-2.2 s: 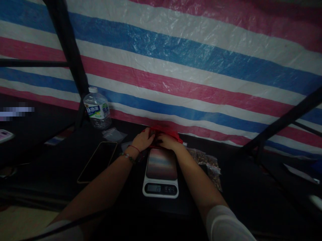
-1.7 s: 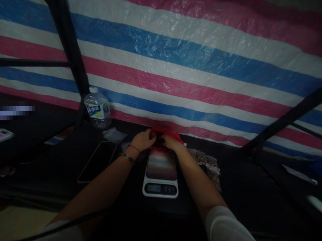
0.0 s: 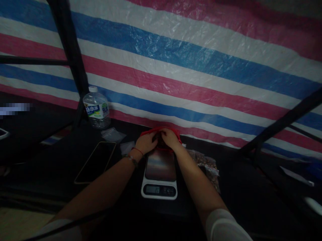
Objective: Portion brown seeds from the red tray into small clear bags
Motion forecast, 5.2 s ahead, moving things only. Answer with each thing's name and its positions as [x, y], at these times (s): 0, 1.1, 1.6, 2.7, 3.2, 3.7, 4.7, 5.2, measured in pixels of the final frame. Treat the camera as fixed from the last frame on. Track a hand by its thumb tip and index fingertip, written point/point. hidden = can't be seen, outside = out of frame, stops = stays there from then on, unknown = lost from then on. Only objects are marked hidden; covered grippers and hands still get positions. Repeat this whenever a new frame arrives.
small clear measuring cup: [155, 138] [155, 138] [155, 138] [154, 138] [154, 138] [154, 137] [154, 138] [161, 145]
left hand: [157, 139]/[157, 134] [157, 141]/[157, 135] [156, 141]/[155, 139] [156, 140]/[155, 135] [157, 140]/[157, 134] [157, 140]/[157, 135] [157, 140]/[158, 133] [162, 155]/[164, 148]
right hand: [163, 134]/[157, 132] [162, 135]/[159, 133] [159, 137]/[152, 135] [159, 136]/[154, 134] [157, 137]/[155, 136] [159, 134]/[154, 133] [162, 131]/[158, 133] [167, 128]/[163, 131]

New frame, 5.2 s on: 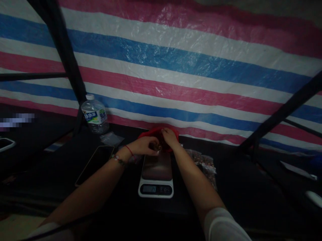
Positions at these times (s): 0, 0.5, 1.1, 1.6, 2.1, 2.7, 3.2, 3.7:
small clear measuring cup: [156, 147] [158, 161] [158, 161] [158, 161] [158, 161] [159, 157] [163, 137] [158, 138]
small clear plastic bag: hidden [132, 153] [141, 145] [154, 140] stops
left hand: [158, 156]/[160, 149] [138, 158]/[142, 151] [143, 152]/[147, 138] [160, 147]/[161, 132] [156, 147]/[155, 135] [155, 144]/[152, 133] [156, 146]/[154, 135] [157, 147]/[155, 136]
right hand: [162, 130]/[159, 132] [159, 138]/[156, 139] [158, 139]/[155, 141] [157, 141]/[155, 142] [159, 137]/[157, 140] [160, 166]/[154, 160] [159, 141]/[157, 134] [156, 142]/[154, 136]

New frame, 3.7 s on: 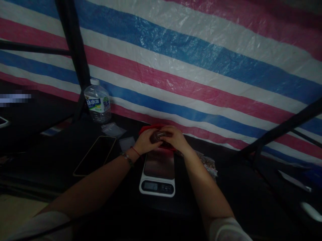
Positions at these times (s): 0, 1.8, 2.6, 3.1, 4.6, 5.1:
small clear measuring cup: [164, 135] [158, 153] [156, 149] [154, 138] [155, 136] [154, 134]
small clear plastic bag: [157, 137] [146, 130] hidden hidden hidden hidden
left hand: [161, 143]/[160, 131] [150, 130]/[148, 124] [157, 154]/[162, 144] [156, 140]/[156, 139] [159, 138]/[155, 135] [156, 137]/[153, 133]

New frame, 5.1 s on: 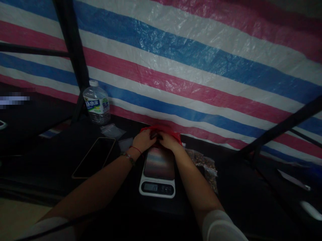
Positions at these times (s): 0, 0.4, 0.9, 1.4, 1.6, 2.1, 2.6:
right hand: [159, 140]/[155, 136] [158, 144]/[154, 142] [160, 131]/[158, 129] [157, 134]/[153, 133] [160, 134]/[153, 133] [162, 133]/[155, 129] [157, 133]/[155, 133]

